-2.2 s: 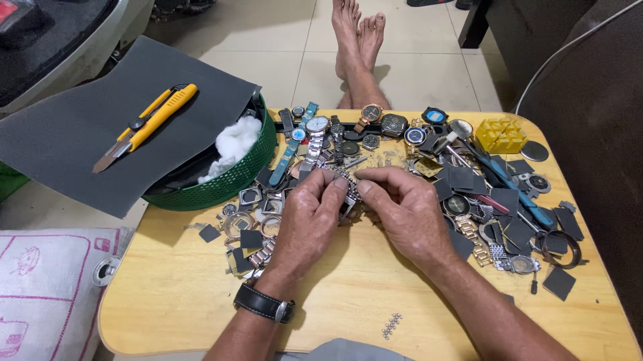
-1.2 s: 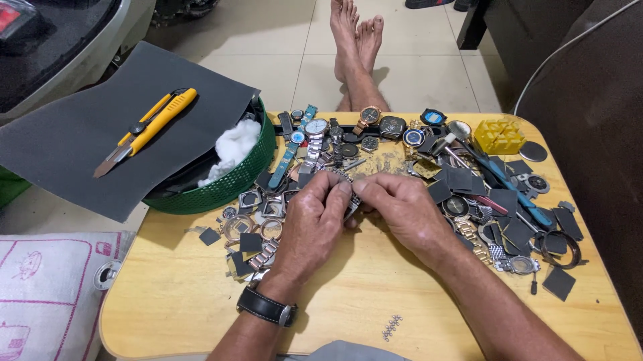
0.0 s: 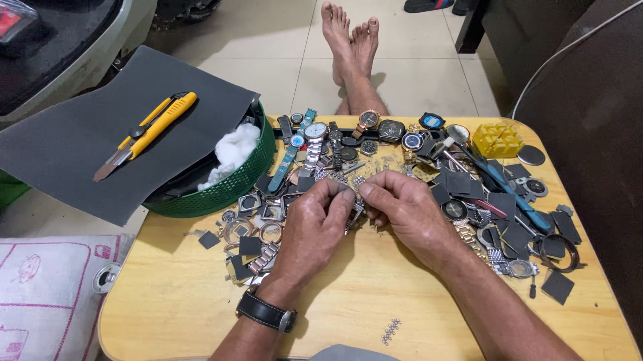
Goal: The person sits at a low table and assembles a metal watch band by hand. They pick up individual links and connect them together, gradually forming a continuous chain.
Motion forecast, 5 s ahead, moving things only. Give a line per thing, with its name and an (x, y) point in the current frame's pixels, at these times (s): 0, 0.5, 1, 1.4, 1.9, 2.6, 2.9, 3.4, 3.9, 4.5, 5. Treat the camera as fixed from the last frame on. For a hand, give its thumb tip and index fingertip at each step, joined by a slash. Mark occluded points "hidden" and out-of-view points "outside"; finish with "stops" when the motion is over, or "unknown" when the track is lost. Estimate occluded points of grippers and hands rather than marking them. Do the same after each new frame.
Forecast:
silver metal link watch band: (355, 196) (355, 196) (356, 196) (355, 194) (355, 195) (351, 192) (342, 187) stops
left hand: (345, 197)/(354, 202) (353, 203)/(357, 206) (349, 200)/(355, 208) (347, 199)/(357, 200) (342, 197)/(352, 198) (341, 192)/(349, 198) (330, 184)/(339, 191) stops
right hand: (361, 189)/(359, 195) (361, 194)/(362, 197) (363, 193)/(362, 199) (362, 194)/(361, 198) (368, 187)/(361, 199) (358, 207)/(355, 206) (361, 204)/(359, 189) (360, 211)/(364, 188) stops

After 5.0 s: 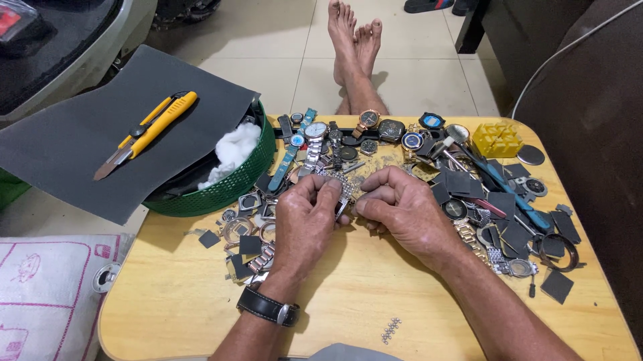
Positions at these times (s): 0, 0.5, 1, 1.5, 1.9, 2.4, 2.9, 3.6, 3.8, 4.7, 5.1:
right hand: (358, 210)/(363, 190) (361, 208)/(363, 189) (357, 203)/(362, 188) (360, 203)/(367, 183) (356, 202)/(365, 181) (354, 199)/(370, 176) (358, 198)/(369, 178) (355, 201)/(366, 180) (355, 200)/(366, 179) (359, 200)/(360, 185) (363, 189)/(369, 175)

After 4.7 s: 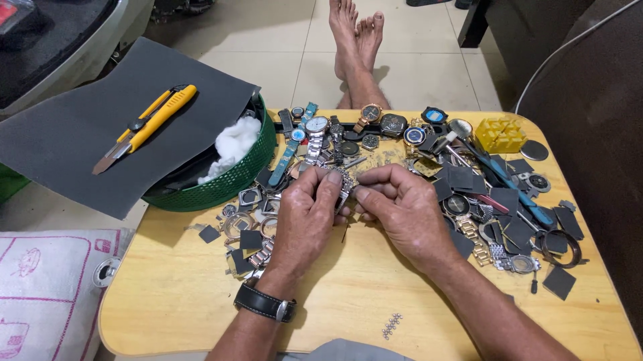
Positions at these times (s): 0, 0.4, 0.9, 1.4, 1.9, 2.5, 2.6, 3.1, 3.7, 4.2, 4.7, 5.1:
silver metal link watch band: (346, 185) (351, 185) (343, 182) (350, 180) (353, 181) (329, 179) (328, 178) (330, 178) (327, 178) (328, 178) (330, 178) (335, 179)
thin metal link pin: (344, 235) (344, 235) (344, 235) (344, 235) (344, 235) (344, 235) (344, 232) (351, 223) (350, 228) (352, 224) (353, 226) hidden
left hand: (332, 173)/(344, 190) (342, 179)/(350, 193) (325, 173)/(339, 182) (345, 178)/(348, 189) (346, 181)/(352, 193) (311, 172)/(322, 178) (309, 171)/(321, 177) (313, 171)/(327, 175) (310, 171)/(321, 173) (310, 170)/(322, 173) (311, 171)/(324, 175) (319, 170)/(335, 176)
right hand: (359, 194)/(360, 179) (363, 183)/(369, 169) (360, 182)/(357, 175) (349, 188)/(355, 172) (354, 197)/(360, 177) (353, 231)/(347, 223) (353, 230)/(345, 226) (367, 211)/(362, 213) (363, 221)/(355, 220) (365, 218)/(366, 220) (367, 222)/(364, 227) (375, 188)/(362, 188)

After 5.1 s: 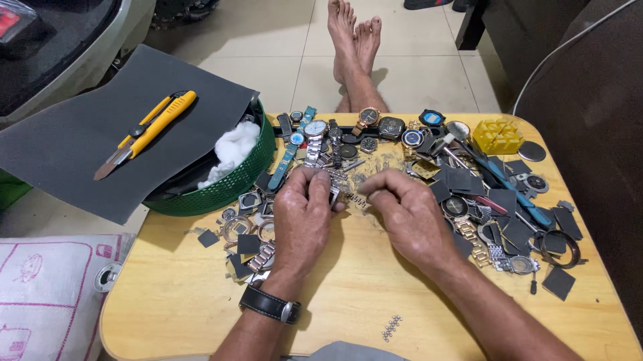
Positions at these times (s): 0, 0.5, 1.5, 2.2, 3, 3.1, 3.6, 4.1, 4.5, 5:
silver metal link watch band: (335, 185) (346, 188) (350, 187) (351, 186) (341, 187) stops
left hand: (319, 176)/(334, 182) (333, 180)/(344, 191) (334, 182)/(349, 194) (342, 187)/(350, 194) (325, 179)/(337, 186) stops
right hand: (374, 193)/(361, 193) (358, 185)/(355, 191) (348, 197)/(352, 201) (349, 202)/(353, 204) (353, 198)/(353, 187) stops

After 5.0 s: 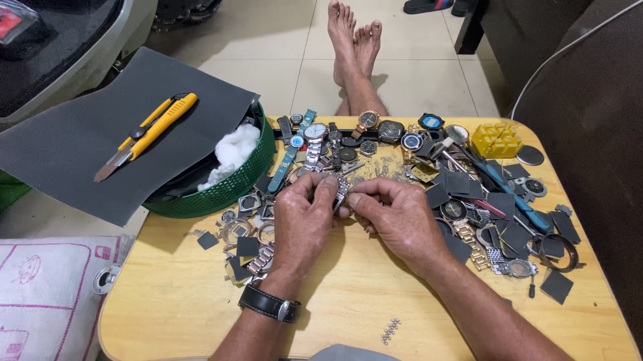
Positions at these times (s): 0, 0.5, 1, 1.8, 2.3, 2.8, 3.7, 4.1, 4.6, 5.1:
left hand: (327, 183)/(339, 189) (336, 185)/(348, 195) (326, 185)/(340, 194) (331, 185)/(344, 196) (337, 187)/(350, 197) (341, 189)/(351, 201) (333, 181)/(344, 193) stops
right hand: (350, 201)/(349, 192) (354, 201)/(359, 181) (350, 199)/(356, 189) (372, 196)/(358, 189) (357, 190)/(352, 195) (359, 191)/(354, 200) (359, 211)/(353, 200) (358, 211)/(354, 200) (358, 206)/(357, 191) (358, 209)/(360, 193)

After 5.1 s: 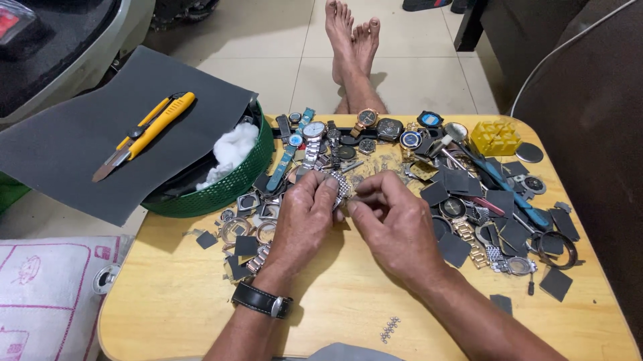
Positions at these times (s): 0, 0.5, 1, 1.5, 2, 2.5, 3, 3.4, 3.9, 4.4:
right hand: (356, 208)/(358, 192) (355, 199)/(353, 203) (356, 209)/(354, 206) (354, 209)/(353, 201) (352, 209)/(352, 201) (352, 209)/(351, 202) (355, 206)/(352, 200) (368, 195)/(361, 187) (369, 186)/(364, 179) (351, 205)/(352, 193)

